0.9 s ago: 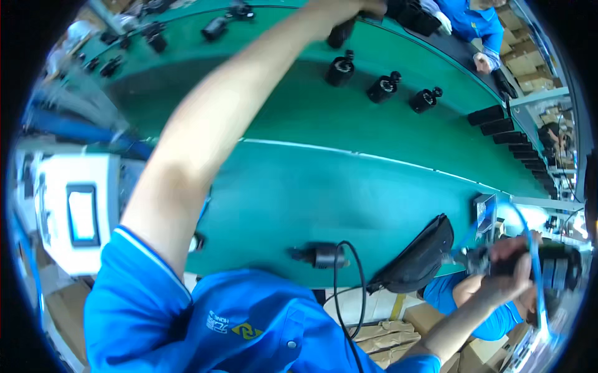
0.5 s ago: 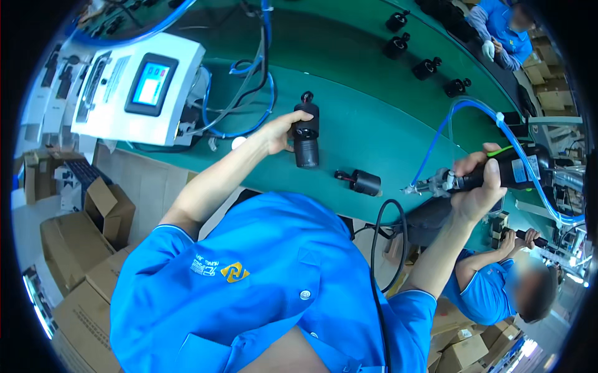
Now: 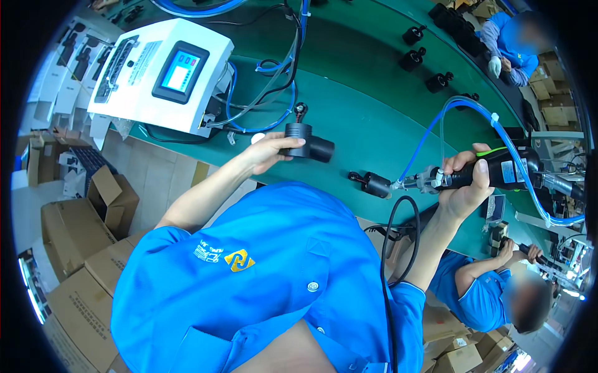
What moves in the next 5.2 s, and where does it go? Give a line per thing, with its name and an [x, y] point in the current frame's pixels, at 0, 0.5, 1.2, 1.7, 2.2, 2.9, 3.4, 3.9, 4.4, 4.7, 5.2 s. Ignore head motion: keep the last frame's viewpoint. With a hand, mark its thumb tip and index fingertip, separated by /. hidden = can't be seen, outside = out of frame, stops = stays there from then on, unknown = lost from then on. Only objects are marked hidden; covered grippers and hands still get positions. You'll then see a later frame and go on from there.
electric screwdriver with green trigger: [486, 172] [485, 178] [463, 177] [444, 149] [434, 148] [454, 157] [434, 148] [427, 150] [434, 152] [426, 152] [432, 167]
black cylindrical lamp housing: [298, 140] [269, 175] [298, 161] [307, 170] [312, 172] [303, 165] [308, 166] [306, 168] [308, 171] [310, 172] [314, 173]
black cylindrical lamp housing: [320, 149] [315, 137] stops
left hand: [304, 142]/[306, 139] [280, 152]/[284, 171] [301, 183]/[306, 149] [306, 194]/[312, 152] stops
right hand: [481, 162]/[477, 147] [475, 168]/[473, 150] [481, 167]/[469, 138] [502, 150]/[472, 99] [489, 147]/[457, 100] [519, 174]/[494, 108] [492, 152]/[461, 105] [477, 152]/[450, 111] [494, 160]/[463, 106] [487, 158]/[456, 108] [491, 186]/[469, 122]

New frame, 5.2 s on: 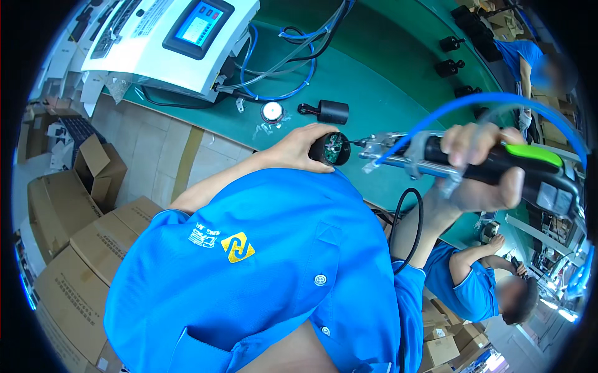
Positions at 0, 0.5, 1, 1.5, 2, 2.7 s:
electric screwdriver with green trigger: [477, 160] [483, 152] [470, 147] [486, 157] [477, 151] [461, 153]
right hand: [522, 186]/[514, 129] [534, 178]/[524, 121] [523, 166]/[508, 114] [540, 189]/[536, 126] [526, 173]/[511, 122] [504, 168]/[487, 119]

